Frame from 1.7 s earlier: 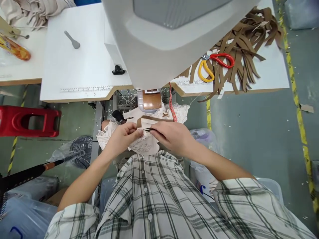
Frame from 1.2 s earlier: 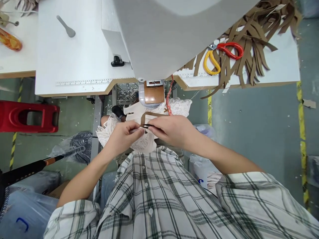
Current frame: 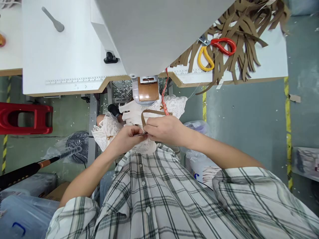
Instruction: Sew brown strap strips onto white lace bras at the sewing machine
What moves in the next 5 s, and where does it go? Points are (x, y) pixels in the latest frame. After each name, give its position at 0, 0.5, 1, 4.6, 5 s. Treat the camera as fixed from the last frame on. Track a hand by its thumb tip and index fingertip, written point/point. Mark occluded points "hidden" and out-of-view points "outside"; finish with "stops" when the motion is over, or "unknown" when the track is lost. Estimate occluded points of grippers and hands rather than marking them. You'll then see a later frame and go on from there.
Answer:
white lace bra: (146, 143) (148, 139) (149, 140) (148, 112) (148, 112)
thread snips on red cord: (144, 133) (183, 116) (218, 93) hidden hidden
left hand: (149, 136)/(141, 141) (149, 137)/(142, 142) (149, 133)/(140, 140) (133, 93)/(140, 93) (132, 94)/(140, 92)
right hand: (149, 129)/(152, 132) (173, 113)/(176, 114) (213, 93)/(215, 89) (160, 74)/(150, 74) (156, 80)/(153, 78)

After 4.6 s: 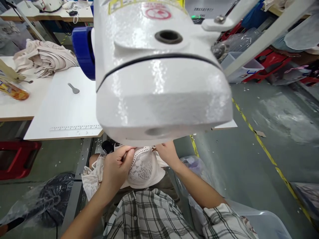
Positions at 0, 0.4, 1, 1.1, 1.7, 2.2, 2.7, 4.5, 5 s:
white lace bra: (144, 166) (144, 166) (143, 167) (143, 168) (162, 192) (163, 194) (161, 194) (152, 161) (154, 161)
left hand: (132, 150)/(137, 149) (131, 151)/(137, 149) (129, 150)/(130, 146) (131, 151)/(131, 146) (152, 171)/(152, 166) (153, 172)/(154, 171) (150, 165)/(149, 179) (148, 161)/(145, 146) (148, 161)/(146, 146)
right hand: (151, 136)/(144, 133) (148, 141)/(146, 137) (145, 148)/(149, 141) (146, 149)/(150, 142) (158, 171)/(154, 169) (160, 174)/(156, 174) (155, 176)/(153, 177) unknown

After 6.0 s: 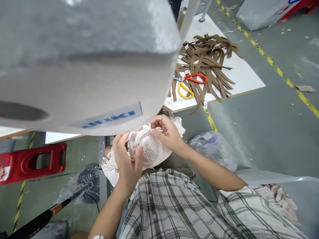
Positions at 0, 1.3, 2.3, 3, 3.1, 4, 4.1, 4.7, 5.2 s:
white lace bra: (149, 147) (155, 155) (176, 171) (173, 169) (177, 180) (166, 136) (163, 136) (150, 143) (164, 137)
white lace bra: hidden hidden hidden hidden hidden (114, 172) (114, 172) (109, 174) (137, 211)
brown strap strip: hidden (148, 119) (158, 157) (165, 184) (162, 173) hidden hidden hidden hidden
left hand: (140, 146)/(130, 133) (135, 145)/(133, 143) (160, 172)/(162, 179) (144, 181)/(148, 203) (140, 163)/(150, 179) (140, 147)/(142, 138) (144, 147)/(145, 137) (106, 180)/(108, 184) (138, 180)/(142, 178)
right hand: (150, 130)/(152, 124) (152, 135)/(151, 129) (177, 162)/(179, 164) (179, 168)/(176, 169) (172, 181)/(165, 178) unknown

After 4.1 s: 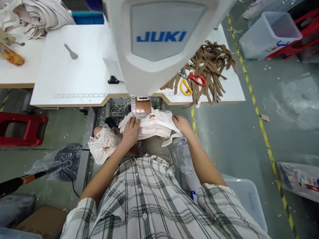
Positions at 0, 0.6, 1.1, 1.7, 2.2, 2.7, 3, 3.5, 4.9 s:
white lace bra: (156, 123) (142, 127) (157, 124) (157, 124) (157, 124) (157, 124) hidden hidden hidden
white lace bra: (105, 143) (99, 145) (131, 164) (180, 133) (187, 132) (190, 138) (209, 149) (181, 118) (151, 109)
brown strap strip: hidden hidden hidden hidden (186, 44) (193, 110) (183, 132) (178, 98) hidden
left hand: (138, 127)/(140, 118) (93, 151)/(94, 156) (131, 147)/(134, 148) (160, 125)/(156, 133) (158, 129)/(154, 138) (155, 122)/(153, 119) (184, 134)/(169, 143) (158, 113)/(165, 107) (142, 105)/(145, 104)
right hand: (174, 114)/(172, 115) (142, 130)/(147, 121) (135, 170)/(144, 169) (186, 54)/(185, 60) (186, 43)/(185, 45) (194, 78)/(198, 83) (198, 89)/(194, 99) (178, 90)/(169, 96) unknown

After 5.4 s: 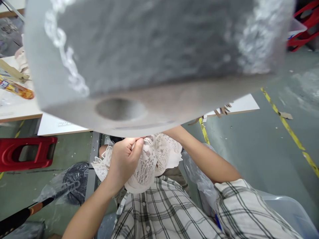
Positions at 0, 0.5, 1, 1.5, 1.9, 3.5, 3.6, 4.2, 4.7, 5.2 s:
white lace bra: (151, 159) (156, 156) (153, 156) (151, 157) (150, 157) (152, 153) (151, 153) (148, 153) (147, 153) (151, 164)
brown strap strip: hidden hidden hidden hidden hidden hidden hidden (157, 122) (155, 127) (158, 140)
left hand: (142, 139)/(146, 136) (141, 144)/(145, 140) (138, 145)/(142, 141) (132, 144)/(137, 139) (133, 142)/(135, 136) (136, 139)/(140, 135) (135, 139)/(140, 135) (133, 139)/(137, 135) (130, 138)/(134, 135) (144, 162)/(147, 155)

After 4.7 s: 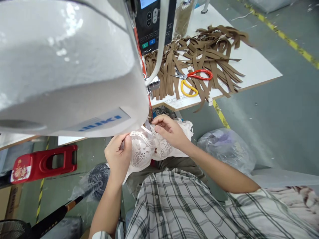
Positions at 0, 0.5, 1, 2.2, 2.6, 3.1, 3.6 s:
white lace bra: (146, 148) (151, 158) (141, 179) (159, 176) (161, 178) (155, 185) (152, 173)
brown strap strip: (150, 122) (153, 135) (126, 156) hidden hidden hidden hidden
brown strap strip: hidden hidden hidden (177, 83) (173, 120) (160, 151) (156, 151)
left hand: (127, 136)/(131, 133) (143, 157)/(146, 150) (111, 181)/(118, 181) (148, 156)/(147, 166) (151, 155)/(153, 162) (152, 159)/(149, 169) (148, 155)/(143, 170)
right hand: (154, 126)/(152, 125) (157, 143)/(156, 144) (164, 161)/(162, 145) (172, 82)/(175, 84) (171, 137)/(168, 135) (161, 149)/(149, 158) (154, 154)/(152, 154)

